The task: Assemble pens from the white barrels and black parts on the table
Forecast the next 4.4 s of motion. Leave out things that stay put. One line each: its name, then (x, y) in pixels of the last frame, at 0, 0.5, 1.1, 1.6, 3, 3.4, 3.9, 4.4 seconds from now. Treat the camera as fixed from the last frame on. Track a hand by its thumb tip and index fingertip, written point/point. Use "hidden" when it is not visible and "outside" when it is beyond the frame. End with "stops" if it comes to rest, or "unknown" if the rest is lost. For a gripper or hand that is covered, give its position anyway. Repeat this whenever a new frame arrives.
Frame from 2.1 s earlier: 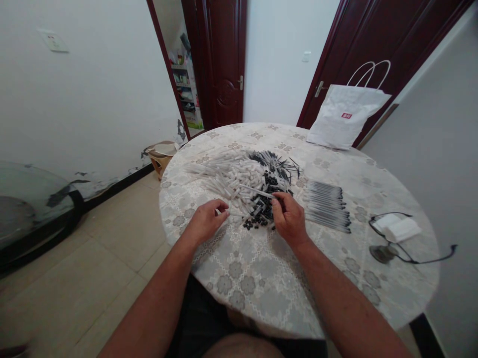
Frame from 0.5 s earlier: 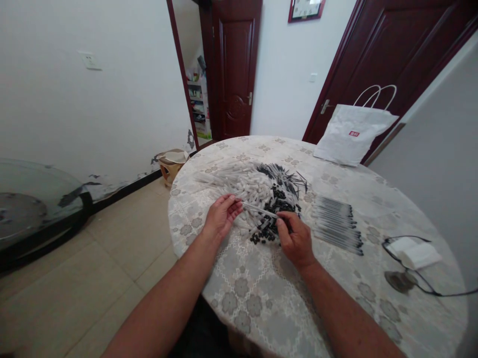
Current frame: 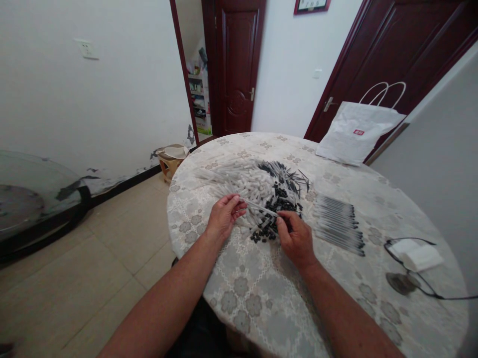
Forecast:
translucent white pen barrel: (261, 208) (256, 209) (256, 212) (259, 215) (332, 240) (336, 244) (341, 248) (341, 248)
left hand: (241, 198)/(238, 197) (243, 200)/(242, 198) (245, 200)/(244, 199) (253, 207)/(253, 203) (237, 225)/(238, 225) (236, 226)/(237, 226) (246, 218)/(246, 214) (262, 199)/(260, 204)
right hand: (280, 220)/(277, 215) (272, 223)/(267, 218) (268, 219)/(270, 223) (266, 226)/(266, 230) (338, 243)/(337, 244) (315, 235)/(315, 236) (266, 231)/(262, 226) (280, 214)/(276, 211)

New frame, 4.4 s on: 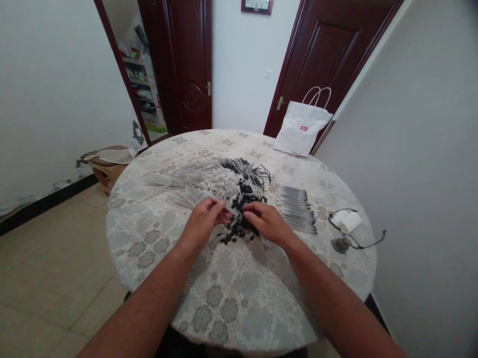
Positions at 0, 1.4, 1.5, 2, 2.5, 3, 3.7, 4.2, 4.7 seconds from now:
translucent white pen barrel: (225, 207) (211, 202) (213, 204) (211, 204) (212, 203) (213, 203) stops
left hand: (227, 201)/(226, 206) (215, 198)/(214, 203) (215, 198)/(214, 203) (214, 198)/(213, 204) (216, 199)/(214, 204) (218, 200)/(215, 204) (222, 201)/(220, 206) (218, 199)/(218, 205) (221, 202)/(221, 207)
right hand: (247, 212)/(244, 210) (248, 227)/(249, 228) (248, 227)/(249, 228) (250, 227)/(252, 228) stops

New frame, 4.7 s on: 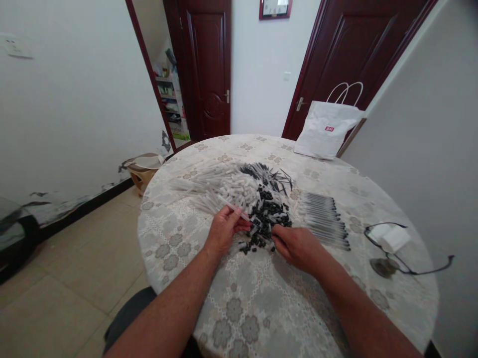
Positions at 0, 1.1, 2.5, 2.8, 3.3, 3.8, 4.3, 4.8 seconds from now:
translucent white pen barrel: (235, 211) (223, 207) (230, 210) (236, 214) (240, 214) (239, 215) (241, 216) (242, 217)
left hand: (241, 209)/(241, 214) (228, 203)/(228, 209) (236, 208)/(233, 209) (244, 214)/(242, 215) (246, 214)/(243, 215) (249, 216)/(246, 216) stops
right hand: (273, 238)/(276, 241) (266, 242)/(264, 242) (260, 213)/(261, 213) (258, 221)/(260, 218) (259, 222)/(260, 219) (260, 223)/(260, 220) (264, 221)/(261, 224) (265, 222)/(261, 232)

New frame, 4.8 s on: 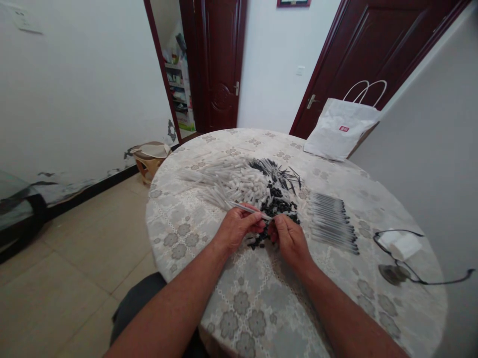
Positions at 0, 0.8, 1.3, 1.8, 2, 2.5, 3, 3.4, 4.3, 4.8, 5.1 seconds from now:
translucent white pen barrel: (253, 212) (255, 210) (257, 208) (258, 208) (260, 209) (259, 212) (257, 204) (273, 204) (271, 206) (266, 211) (265, 209)
left hand: (263, 213)/(259, 213) (265, 211)/(260, 210) (268, 210)/(265, 210) (268, 211)/(264, 210) (271, 211)/(267, 213) (269, 213)/(266, 216) (250, 206)/(250, 213) (248, 232)/(251, 227) (247, 226)/(250, 224) (245, 207)/(245, 204) (243, 205)/(246, 202)
right hand: (277, 219)/(271, 228) (275, 218)/(272, 222) (278, 215)/(276, 217) (279, 217)/(276, 220) (282, 217)/(278, 227) (276, 220)/(274, 228) (275, 220)/(273, 224) (288, 213)/(289, 210) stops

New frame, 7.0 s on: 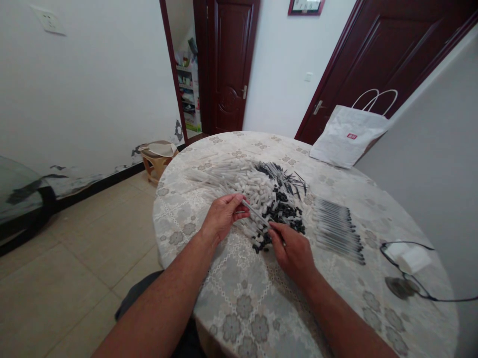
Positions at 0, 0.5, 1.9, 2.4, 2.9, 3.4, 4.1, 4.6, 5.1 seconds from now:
translucent white pen barrel: (257, 214) (260, 216) (330, 240) (337, 248) (345, 257) stops
translucent white pen barrel: hidden hidden hidden hidden hidden hidden hidden (219, 200) (223, 191)
left hand: (245, 195)/(246, 200) (248, 197)/(249, 201) (254, 215)/(252, 215) (246, 219)/(248, 218) (242, 221)/(244, 215) (220, 214)/(225, 210) (217, 210)/(221, 201) (220, 206)/(219, 200) (222, 205)/(216, 194)
right hand: (271, 233)/(266, 226) (273, 226)/(272, 230) (338, 237)/(336, 237) (318, 230)/(315, 229) (276, 229)/(272, 226) (284, 227)/(280, 224) (284, 227)/(281, 225) (282, 228)/(279, 226) (296, 218)/(293, 216)

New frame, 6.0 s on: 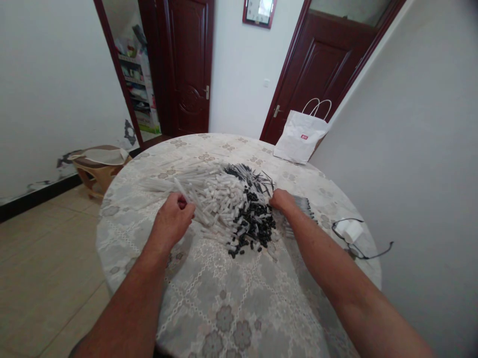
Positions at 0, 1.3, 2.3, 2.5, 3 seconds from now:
translucent white pen barrel: (182, 191) (202, 202) (232, 219) (222, 211) (218, 208)
left hand: (194, 205)/(191, 204) (219, 205)/(215, 208) (238, 219)/(234, 221) (224, 209)/(221, 213) (221, 207)/(219, 210)

